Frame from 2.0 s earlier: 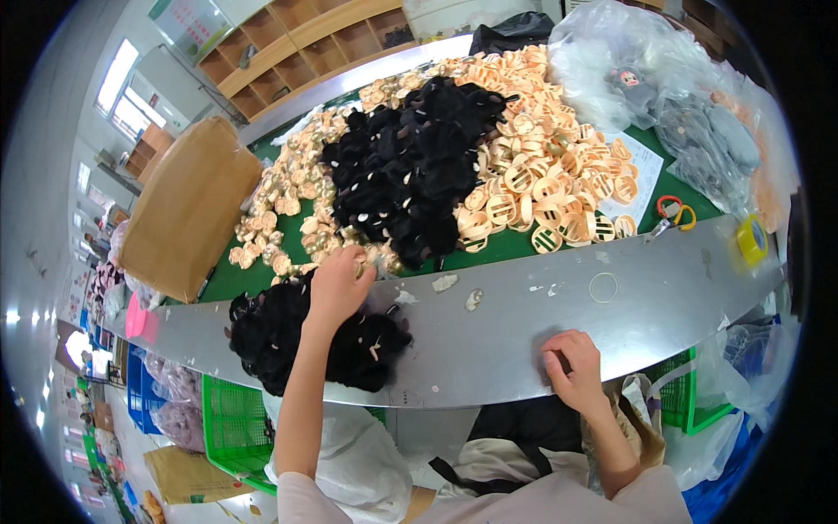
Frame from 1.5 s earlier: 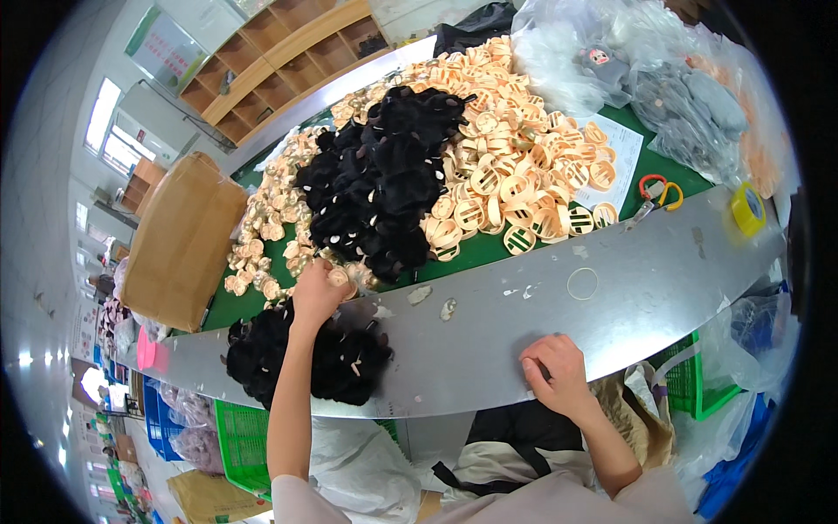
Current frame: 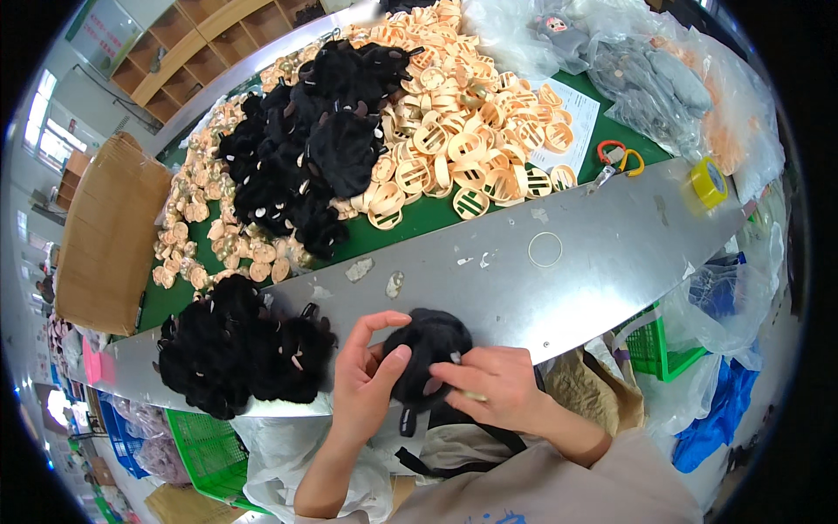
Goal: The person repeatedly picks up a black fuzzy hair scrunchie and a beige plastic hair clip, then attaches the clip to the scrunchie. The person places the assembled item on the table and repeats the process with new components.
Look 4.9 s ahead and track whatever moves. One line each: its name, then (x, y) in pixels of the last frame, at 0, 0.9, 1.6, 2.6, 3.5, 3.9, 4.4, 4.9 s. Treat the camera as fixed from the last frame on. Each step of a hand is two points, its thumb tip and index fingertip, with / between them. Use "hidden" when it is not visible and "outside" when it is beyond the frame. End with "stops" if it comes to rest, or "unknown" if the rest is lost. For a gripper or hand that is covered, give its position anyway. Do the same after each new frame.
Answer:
black fuzzy plush scrunchie with brown horns: (424, 356) (431, 416) (396, 402) (419, 424) (412, 421) (408, 421) (430, 419) (426, 391)
beige and gold round plastic clip: (474, 394) (479, 380) (467, 400) (482, 396) (478, 415) (468, 417) (476, 408) (463, 378)
left hand: (408, 352)/(404, 321) (425, 429)/(426, 397) (393, 421)/(388, 371) (398, 421)/(399, 397) (427, 428)/(396, 395) (418, 424)/(382, 399) (446, 421)/(434, 412) (444, 399)/(439, 390)
right hand: (453, 389)/(441, 368) (441, 393)/(453, 390) (449, 413)/(445, 375) (459, 401)/(458, 379) (456, 418)/(451, 399) (446, 421)/(443, 398) (449, 406)/(455, 384) (452, 375)/(459, 356)

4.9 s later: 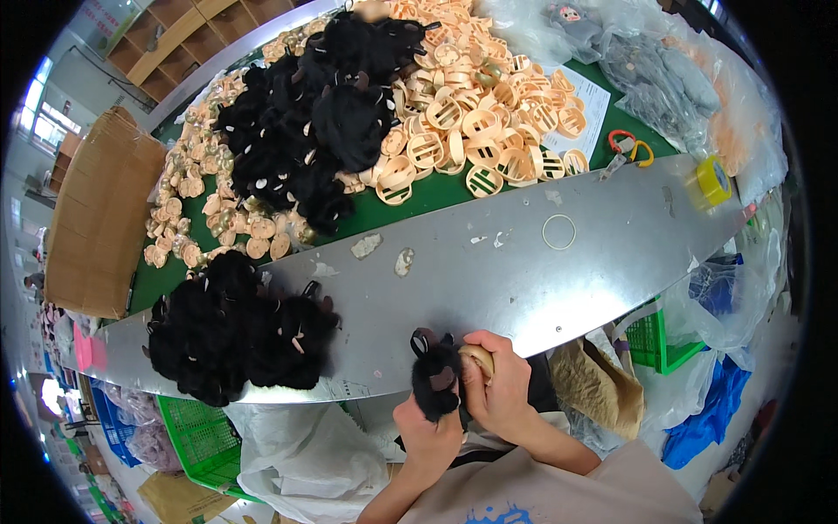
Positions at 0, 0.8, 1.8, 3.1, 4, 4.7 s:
black fuzzy plush scrunchie with brown horns: (436, 376) (410, 379) (442, 403) (393, 384) stops
beige and gold round plastic clip: (477, 362) (445, 394) (478, 378) (429, 384) (427, 386) (427, 376)
left hand: (455, 384)/(449, 375) (436, 384)/(420, 366) (426, 402)/(432, 379) (412, 392)/(393, 369) (412, 397)/(406, 376) (404, 390)/(396, 385)
right hand: (465, 358)/(473, 339) (446, 419)/(428, 354) (461, 398)/(448, 367) (417, 411)/(419, 359) (412, 399)/(408, 362) (402, 382)/(414, 349)

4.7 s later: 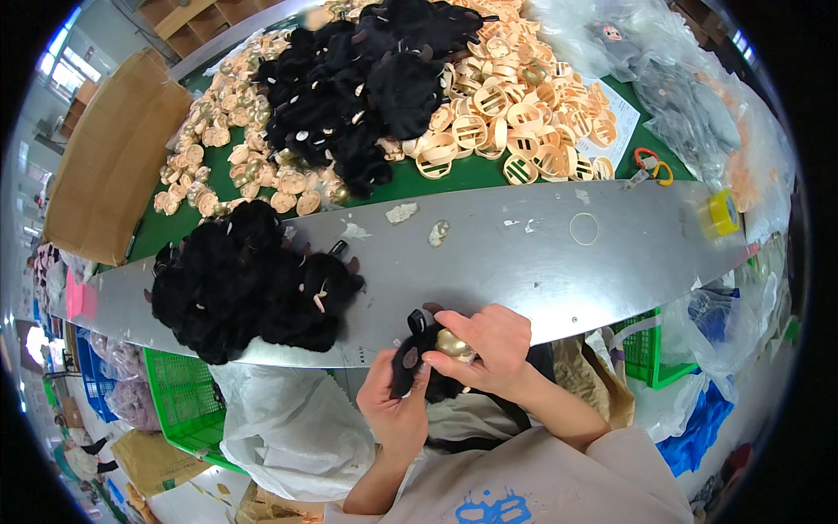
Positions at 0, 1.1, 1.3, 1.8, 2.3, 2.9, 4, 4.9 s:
black fuzzy plush scrunchie with brown horns: (419, 356) (470, 364) (481, 369) (475, 439) (477, 434) (476, 392) (475, 373) (483, 350)
beige and gold round plastic clip: (454, 346) (492, 383) (495, 391) hidden hidden hidden hidden hidden
left hand: (426, 360)/(417, 355) (481, 383)/(474, 356) (482, 384)/(474, 359) (466, 447)/(467, 418) (476, 436)/(455, 420) (460, 389)/(453, 376) (483, 395)/(443, 368) (463, 367)/(453, 361)
right hand: (427, 351)/(445, 317) (503, 396)/(471, 352) (500, 410)/(480, 368) (492, 449)/(505, 436) (486, 442)/(502, 430) (485, 389)/(500, 378) (496, 372)/(495, 367) (486, 347)/(493, 293)

